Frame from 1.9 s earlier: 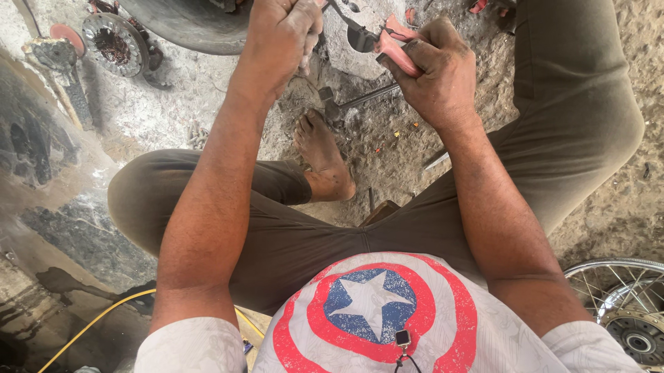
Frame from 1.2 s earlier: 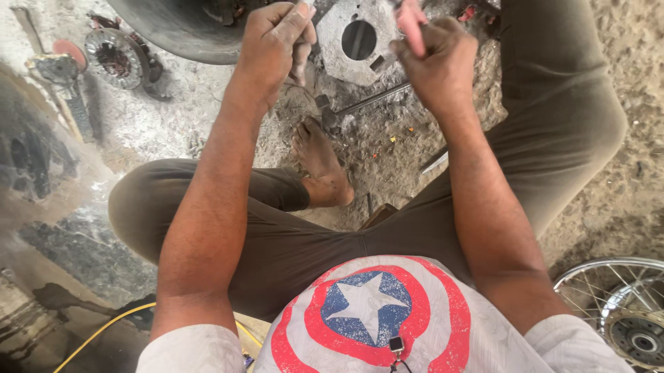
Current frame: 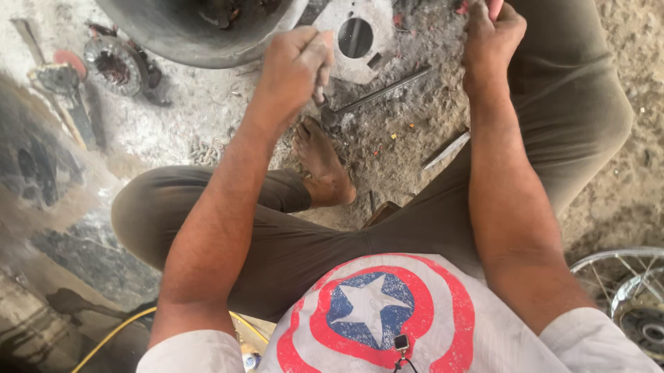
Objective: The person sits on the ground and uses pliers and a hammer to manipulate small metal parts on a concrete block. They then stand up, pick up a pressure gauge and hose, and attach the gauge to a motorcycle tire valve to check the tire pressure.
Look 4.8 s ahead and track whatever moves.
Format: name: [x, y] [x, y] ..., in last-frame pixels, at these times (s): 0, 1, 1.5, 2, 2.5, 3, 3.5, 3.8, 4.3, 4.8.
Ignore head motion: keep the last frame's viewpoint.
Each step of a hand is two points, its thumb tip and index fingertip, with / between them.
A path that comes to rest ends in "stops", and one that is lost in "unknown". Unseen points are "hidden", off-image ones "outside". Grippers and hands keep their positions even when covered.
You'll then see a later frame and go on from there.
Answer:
pink-handled pliers: [494, 7] [368, 36] [356, 139] [369, 99] stops
metal-handled hammer: [371, 96] [371, 96] [371, 96] [347, 108] [343, 106] [322, 64] [331, 65] [339, 69] [350, 73] [373, 111]
small copper wire piece: [327, 39] [307, 23] [321, 66] [328, 39] [336, 42] stops
left hand: [321, 37]/[327, 59] [300, 21]/[316, 24] [317, 64]/[315, 62] [336, 30]/[324, 30] [339, 41]/[327, 38] [333, 48]/[330, 40] [333, 45]/[330, 44] [334, 46]/[331, 41] [332, 47]/[328, 44] [339, 40]/[332, 38]
right hand: outside/[449, 19] [374, 75]/[386, 66] [356, 131]/[362, 115] [360, 115]/[363, 102] [386, 109]/[389, 116] [357, 61]/[362, 79] [357, 59]/[361, 78] [358, 66]/[362, 85] [358, 71]/[363, 87] [358, 99]/[367, 96]

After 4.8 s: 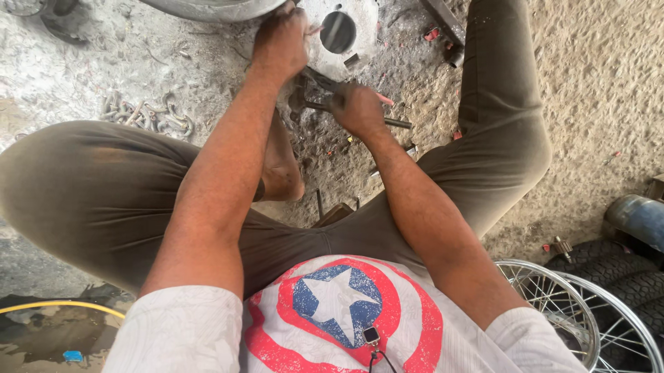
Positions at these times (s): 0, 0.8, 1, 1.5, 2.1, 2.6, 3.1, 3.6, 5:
small copper wire piece: [313, 30] [345, 36] [347, 26] [347, 38] [347, 47] [343, 30] [344, 38] [342, 28] [349, 36]
left hand: [318, 28]/[311, 22] [306, 41]/[292, 32] [320, 37]/[298, 23] [333, 44]/[318, 13] [327, 43]/[311, 24] [322, 42]/[306, 21] [321, 48]/[308, 29] [338, 38]/[331, 19] [354, 44]/[351, 31]
right hand: [323, 94]/[332, 94] [342, 35]/[352, 34] [351, 29]/[355, 29] [349, 41]/[354, 42] [343, 40]/[349, 41] [344, 44]/[350, 41] [349, 49]/[349, 46] [345, 38]/[355, 38] [343, 43]/[356, 38]

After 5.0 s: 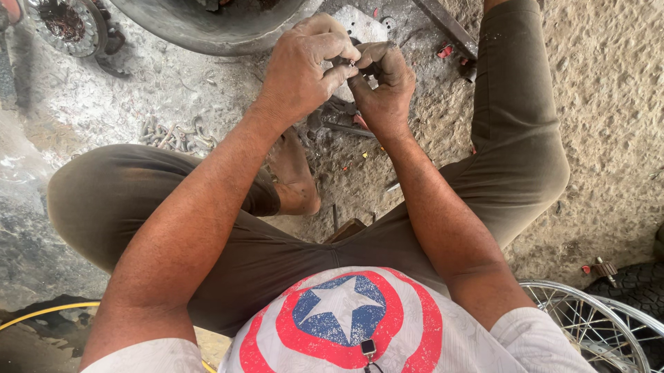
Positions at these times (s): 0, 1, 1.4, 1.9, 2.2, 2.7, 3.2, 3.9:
small copper wire piece: [353, 63] [341, 63] [339, 67] [349, 51] [353, 73] [354, 62] [355, 50] [356, 71]
left hand: [357, 71]/[352, 60] [335, 62]/[338, 54] [334, 63]/[343, 55] [333, 55]/[328, 43] [332, 53]/[321, 45] [332, 53]/[324, 43] [332, 57]/[322, 46] [331, 64]/[321, 50]
right hand: [350, 69]/[360, 64] [345, 64]/[347, 59] [342, 70]/[346, 66] [363, 56]/[367, 56] [358, 63]/[361, 65] [356, 65]/[360, 66] [354, 63]/[360, 69] [360, 66]/[361, 68]

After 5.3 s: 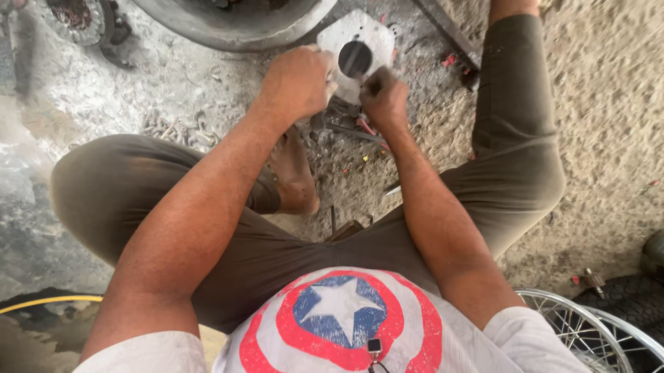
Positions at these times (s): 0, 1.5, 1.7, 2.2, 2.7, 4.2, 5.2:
metal-handled hammer: [355, 132] [367, 136] [369, 139] [347, 131] [354, 97] [357, 87] [358, 119]
small copper wire piece: [362, 79] [346, 62] [322, 63] [328, 64] [326, 58] hidden [384, 55]
left hand: [341, 85]/[326, 73] [332, 63]/[335, 58] [316, 65]/[321, 55] [315, 62]/[317, 53] [320, 60]/[319, 57] [313, 67]/[317, 55] [383, 73]/[376, 66]
right hand: [365, 77]/[368, 75] [343, 140]/[338, 125] [346, 128]/[340, 109] [334, 136]/[343, 133] [348, 94]/[354, 109] [349, 79]/[352, 91] [386, 54]/[380, 50]

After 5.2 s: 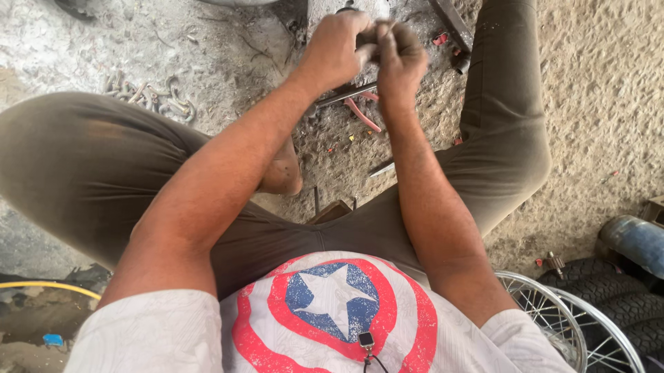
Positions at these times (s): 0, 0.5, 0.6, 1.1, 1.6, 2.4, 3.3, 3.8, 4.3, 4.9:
small copper wire piece: [380, 25] hidden hidden hidden hidden hidden hidden [355, 20] [352, 52] [347, 47]
right hand: [381, 23]/[376, 19] [347, 39]/[352, 35] [352, 36]/[355, 34] [358, 48]/[357, 45] [357, 48]/[358, 45] [357, 46]/[357, 42] [360, 44]/[359, 38] [359, 44]/[362, 40] [358, 52]/[359, 47] [356, 53]/[352, 47]

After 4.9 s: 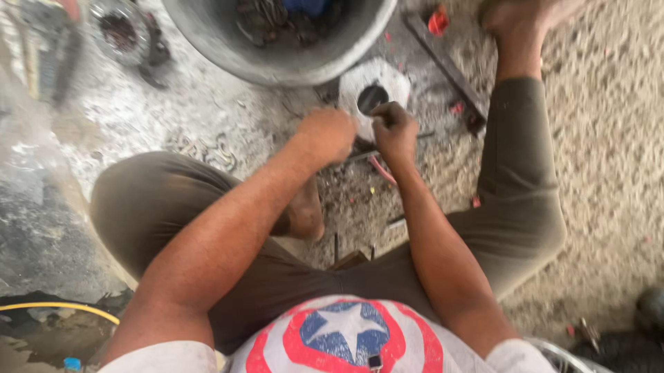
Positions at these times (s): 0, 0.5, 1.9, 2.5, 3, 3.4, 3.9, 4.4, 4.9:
pink-handled pliers: [372, 160] [372, 160] [372, 160] [372, 160] [372, 160] [372, 160] [374, 157] [367, 163] [426, 143]
metal-handled hammer: [369, 153] [369, 153] [369, 153] [369, 153] [375, 150] [373, 157] [364, 192] stops
small copper wire piece: [372, 114] [379, 90] [375, 94] [371, 110] [369, 105] [373, 102] [379, 99] [389, 86] [384, 86]
left hand: [340, 145]/[341, 138] [372, 97]/[366, 89] [376, 102]/[378, 94] [375, 95]/[376, 94] [366, 89]/[367, 94] [376, 102]/[378, 104] [385, 110]/[389, 104] [381, 91]/[389, 82] [379, 93]/[384, 83]
right hand: [380, 119]/[377, 114] [377, 99]/[386, 99] [372, 106]/[376, 103] [374, 113]/[379, 113] [384, 131]/[390, 124] [381, 158]/[398, 151] [364, 156]/[392, 145] [365, 171]/[375, 176] [408, 160]/[400, 150]

